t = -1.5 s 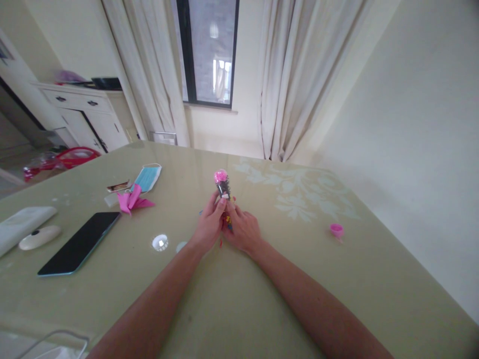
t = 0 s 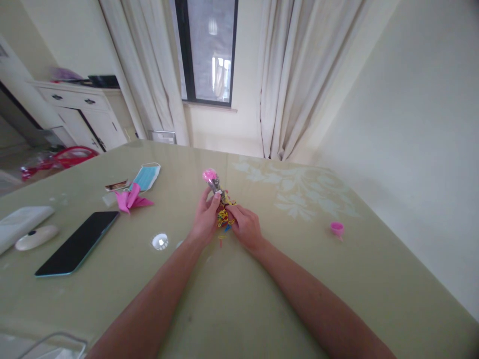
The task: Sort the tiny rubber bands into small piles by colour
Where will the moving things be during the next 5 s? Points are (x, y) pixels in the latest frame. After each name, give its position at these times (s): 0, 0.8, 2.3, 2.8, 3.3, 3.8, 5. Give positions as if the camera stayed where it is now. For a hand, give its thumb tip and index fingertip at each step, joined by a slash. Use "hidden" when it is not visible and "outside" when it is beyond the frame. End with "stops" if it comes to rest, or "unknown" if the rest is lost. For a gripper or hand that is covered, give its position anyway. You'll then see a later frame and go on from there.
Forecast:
small clear plastic bottle: (213, 183) (209, 183) (215, 182) (224, 184) (220, 183) stops
right hand: (227, 214)/(223, 209) (225, 217)/(220, 199) (228, 218)/(221, 208) (225, 217)/(223, 196) stops

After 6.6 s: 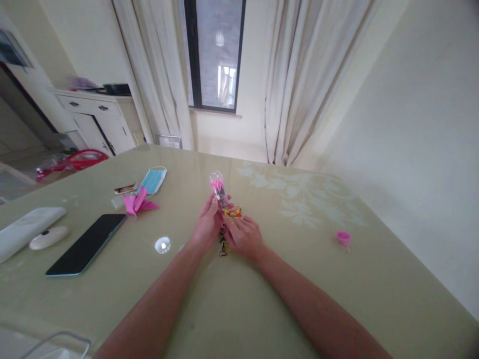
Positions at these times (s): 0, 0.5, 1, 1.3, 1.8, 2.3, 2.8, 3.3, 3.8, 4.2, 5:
small clear plastic bottle: (219, 188) (220, 188) (232, 191) (220, 188) (234, 192) (221, 186) (219, 187) (224, 188) (218, 184) (249, 195) (249, 194)
bunch of tiny colourful rubber bands: (227, 225) (227, 228) (227, 231) (227, 228) (227, 231) (226, 229) (226, 229) (227, 231) (225, 231) (233, 231) (236, 232)
left hand: (220, 197)/(221, 192) (221, 197)/(221, 192) (228, 205)/(227, 194) (220, 199)/(221, 194) (227, 205)/(226, 195) (222, 198)/(221, 190) (219, 197)/(218, 188) (222, 198)/(222, 189) (217, 195)/(218, 191) (233, 203)/(230, 205) (236, 207)/(235, 206)
right hand: (226, 227)/(222, 214) (227, 226)/(223, 212) (226, 227)/(227, 205) (225, 227)/(222, 207) (224, 228)/(226, 206) (224, 227)/(224, 202) (225, 227)/(221, 208) (227, 226)/(223, 208) (225, 220)/(228, 225) (245, 188)/(251, 181) (246, 187)/(250, 184)

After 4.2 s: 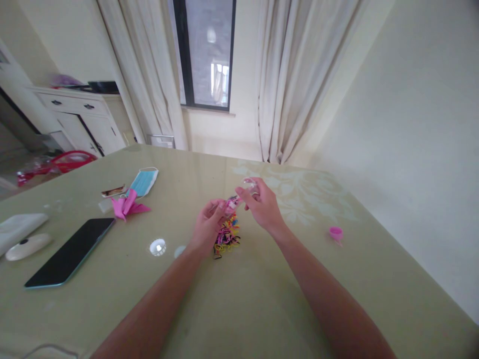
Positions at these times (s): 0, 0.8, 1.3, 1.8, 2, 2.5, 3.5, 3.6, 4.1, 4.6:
right hand: (238, 187)/(244, 181) (239, 187)/(244, 183) (241, 185)/(248, 180) (239, 187)/(247, 180) (238, 188)/(246, 179) (232, 195)/(238, 179) (235, 191)/(242, 171) stops

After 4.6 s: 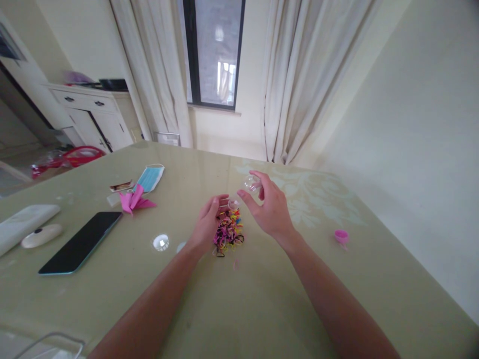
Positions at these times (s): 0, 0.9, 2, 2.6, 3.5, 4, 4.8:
small clear plastic bottle: (245, 190) (240, 195) (273, 214) (310, 213) (314, 216) (321, 220) (328, 221)
bunch of tiny colourful rubber bands: (228, 229) (228, 229) (230, 221) (226, 222) (226, 218) (225, 220) (223, 220)
left hand: (220, 197)/(228, 198) (214, 194)/(227, 193) (237, 222)/(237, 213) (230, 210)/(225, 195) (224, 204)/(223, 197) (229, 215)/(223, 201) (226, 209)/(224, 200)
right hand: (240, 191)/(248, 174) (236, 194)/(241, 179) (284, 221)/(284, 214) (317, 214)/(308, 212) (302, 220)/(310, 214) (313, 225)/(322, 221) (233, 264)/(234, 257)

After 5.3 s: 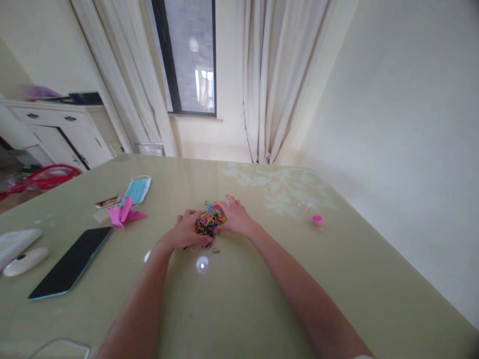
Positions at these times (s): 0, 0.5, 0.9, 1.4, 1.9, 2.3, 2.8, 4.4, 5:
left hand: (209, 238)/(205, 214) (214, 219)/(213, 209) (212, 212)/(207, 197) (209, 230)/(206, 210) (209, 210)/(205, 198) (208, 206)/(206, 199) (207, 235)/(207, 217) (214, 268)/(221, 219) (209, 218)/(214, 202)
right hand: (214, 232)/(214, 207) (216, 217)/(206, 213) (213, 207)/(205, 198) (211, 224)/(206, 211) (211, 203)/(207, 199) (212, 205)/(207, 203) (211, 238)/(208, 220) (221, 242)/(211, 217) (214, 213)/(211, 210)

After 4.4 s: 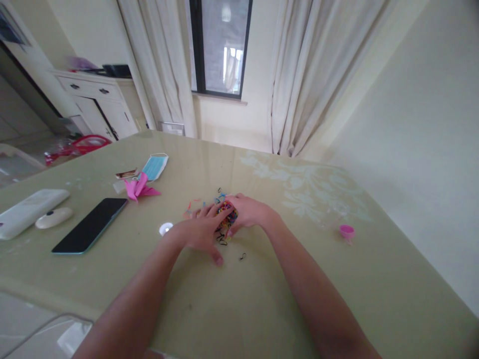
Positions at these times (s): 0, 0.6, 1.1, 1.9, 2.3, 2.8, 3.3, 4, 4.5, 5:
left hand: (220, 257)/(233, 209) (221, 207)/(228, 190) (224, 200)/(227, 189) (226, 223)/(229, 203) (231, 209)/(235, 206) (219, 204)/(229, 193) (222, 208)/(229, 204) (229, 198)/(226, 187) (228, 199)/(228, 191) (224, 230)/(227, 207)
right hand: (231, 233)/(223, 205) (227, 202)/(224, 198) (224, 194)/(219, 193) (238, 222)/(235, 211) (244, 259)/(245, 251) (232, 217)/(230, 219) (235, 222)/(229, 202) (228, 197)/(223, 194) (229, 195)/(223, 189) (230, 229)/(223, 204)

